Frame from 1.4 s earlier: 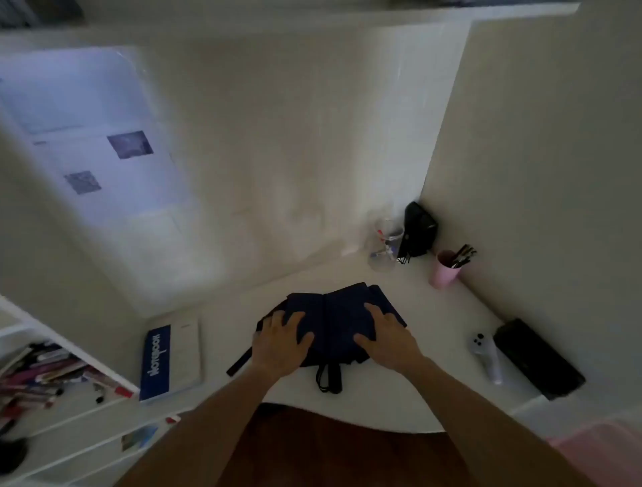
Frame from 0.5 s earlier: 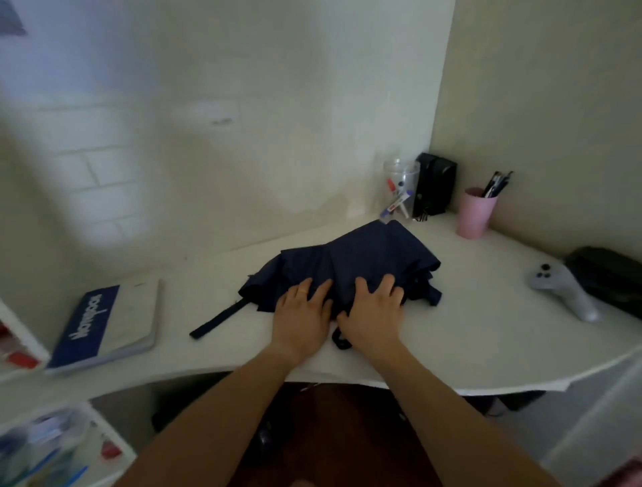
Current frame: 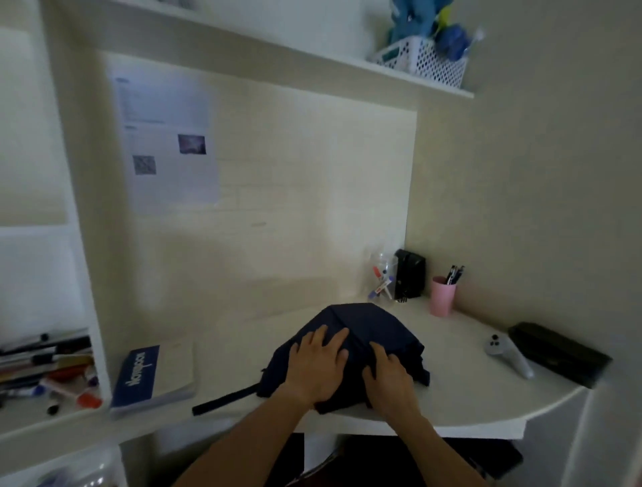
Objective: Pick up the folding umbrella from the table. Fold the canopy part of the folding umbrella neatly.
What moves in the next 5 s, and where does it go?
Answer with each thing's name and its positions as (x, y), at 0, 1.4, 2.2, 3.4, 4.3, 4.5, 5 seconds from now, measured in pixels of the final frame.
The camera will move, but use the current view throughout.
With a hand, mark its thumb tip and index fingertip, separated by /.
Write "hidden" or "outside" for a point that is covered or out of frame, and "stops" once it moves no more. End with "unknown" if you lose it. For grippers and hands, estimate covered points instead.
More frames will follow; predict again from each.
navy blue folding umbrella: (351, 351) (395, 166) (357, 199) (311, 305) (318, 329) (315, 329) (314, 325)
left hand: (344, 348)/(344, 326) (308, 160)/(288, 126) (326, 188)/(330, 195) (314, 292)/(320, 284) (317, 392)/(316, 373) (313, 396)/(316, 376) (296, 352)/(291, 338)
right hand: (366, 365)/(374, 341) (450, 225)/(433, 225) (398, 253)/(398, 252) (294, 336)/(295, 334) (350, 405)/(346, 400) (341, 373)/(331, 360) (332, 392)/(326, 378)

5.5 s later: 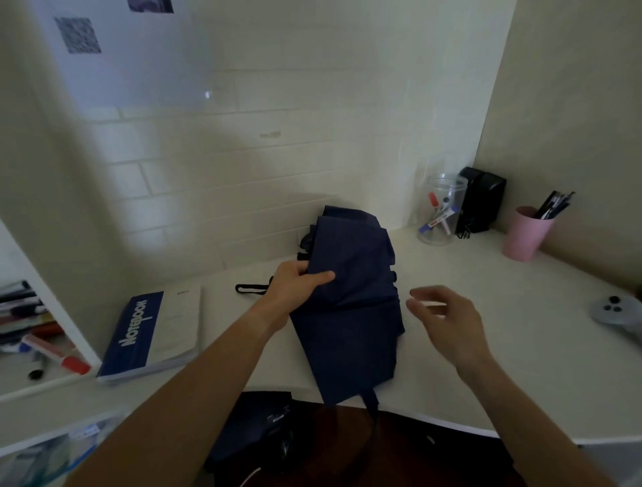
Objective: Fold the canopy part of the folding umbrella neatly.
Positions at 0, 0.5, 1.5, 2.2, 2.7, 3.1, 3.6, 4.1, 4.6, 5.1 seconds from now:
navy blue folding umbrella: (351, 293) (348, 293) (343, 299) (347, 301) (344, 296) (346, 298) (342, 296) (339, 299) (340, 303) (342, 306)
left hand: (333, 274)/(332, 273) (318, 329)/(308, 350) (321, 362)/(317, 352) (313, 291)/(286, 273) (320, 283)/(320, 283) (319, 269)/(323, 267) (304, 314)/(311, 315) (299, 321)/(305, 327) (293, 333)/(297, 342) (298, 340)/(301, 363)
right hand: (407, 302)/(410, 294) (384, 345)/(400, 333) (377, 348)/(378, 345) (376, 371)/(388, 358) (376, 269)/(380, 262) (385, 293)/(384, 287) (379, 332)/(379, 316) (377, 334)/(381, 329) (387, 346)/(387, 346) (380, 351)/(383, 354)

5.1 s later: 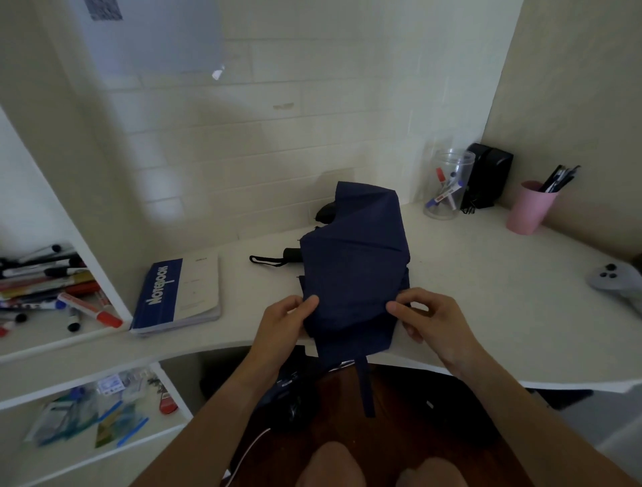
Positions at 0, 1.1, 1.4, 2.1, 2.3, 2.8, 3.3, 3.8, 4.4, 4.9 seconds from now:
left hand: (315, 296)/(318, 316) (333, 332)/(307, 358) (361, 328)/(365, 301) (353, 326)/(360, 297) (349, 314)/(353, 285) (335, 326)/(340, 291) (335, 290)/(314, 270) (343, 274)/(333, 270) (326, 272)/(327, 278) (327, 282)/(326, 300)
right hand: (390, 306)/(393, 309) (393, 338)/(397, 332) (392, 341)/(392, 333) (363, 323)/(361, 289) (357, 311)/(362, 278) (384, 237)/(391, 231) (387, 289)/(387, 292) (390, 293)/(388, 291) (389, 286)/(380, 285) (392, 289)/(399, 283)

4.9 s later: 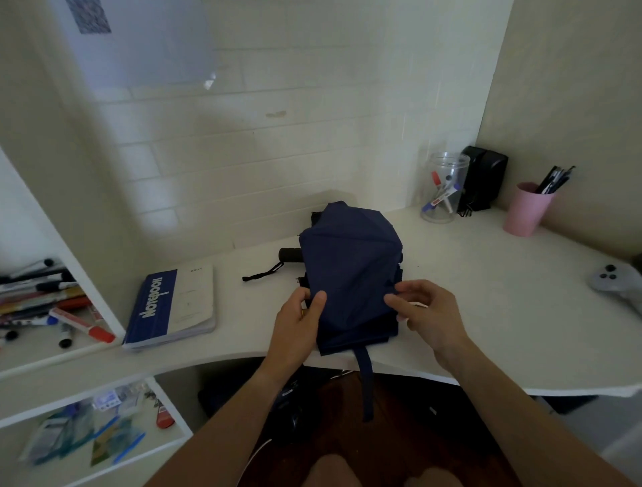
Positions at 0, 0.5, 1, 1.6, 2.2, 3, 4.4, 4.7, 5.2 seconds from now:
navy blue folding umbrella: (351, 271) (351, 273) (350, 274) (350, 271) (350, 271) (350, 283) (351, 295) stops
left hand: (323, 291)/(322, 310) (318, 296)/(317, 315) (325, 310)/(317, 325) (331, 327)/(315, 318) (344, 340)/(341, 300) (322, 308)/(309, 294) (327, 318)/(313, 357) (329, 325)/(319, 359) (327, 337)/(315, 364)
right hand: (389, 296)/(396, 290) (397, 296)/(396, 302) (395, 319)/(395, 331) (361, 331)/(354, 298) (392, 249)/(394, 254) (385, 312)/(381, 313) (387, 292)/(395, 319) (403, 330)/(408, 316) (402, 334)/(406, 329)

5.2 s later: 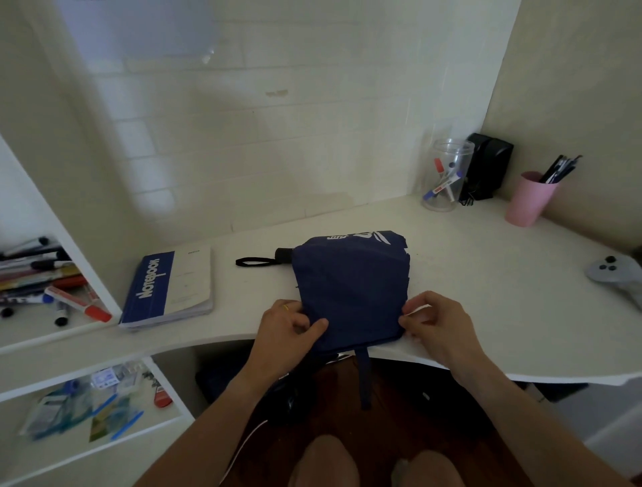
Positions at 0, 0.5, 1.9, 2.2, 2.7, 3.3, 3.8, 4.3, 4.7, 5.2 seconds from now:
navy blue folding umbrella: (351, 284) (351, 283) (346, 275) (345, 267) (346, 282) stops
left hand: (325, 321)/(312, 346) (324, 333)/(309, 351) (330, 327)/(336, 290) (329, 325)/(333, 291) (316, 308)/(291, 296) (308, 300)/(305, 319) (315, 304)/(297, 329) stops
right hand: (399, 320)/(403, 314) (365, 319)/(358, 292) (374, 224)/(389, 235) (387, 214)/(389, 210) (387, 293)/(385, 286) (387, 287)/(383, 302) (386, 300)/(398, 297) (387, 324)/(397, 304) (388, 334)/(396, 300) (394, 324)/(392, 321)

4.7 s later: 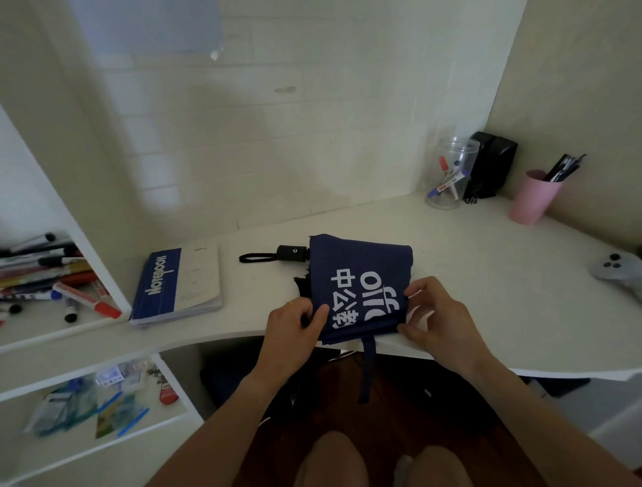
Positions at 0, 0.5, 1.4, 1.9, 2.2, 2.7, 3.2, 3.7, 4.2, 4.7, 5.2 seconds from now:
left hand: (324, 305)/(307, 326) (324, 306)/(307, 327) (324, 315)/(309, 332) (327, 323)/(313, 308) (331, 324)/(347, 298) (333, 324)/(349, 299) (349, 324)/(357, 292) (350, 314)/(357, 285) (352, 315)/(353, 294) (327, 295)/(322, 269) (345, 314)/(337, 297)
right hand: (399, 331)/(407, 297) (404, 321)/(403, 318) (398, 328)/(405, 336) (396, 323)/(414, 327) (368, 299)/(360, 274) (368, 322)/(361, 287) (374, 235)/(376, 237) (375, 250)/(380, 239) (387, 314)/(380, 262) (384, 325)/(377, 307) (396, 324)/(399, 320)

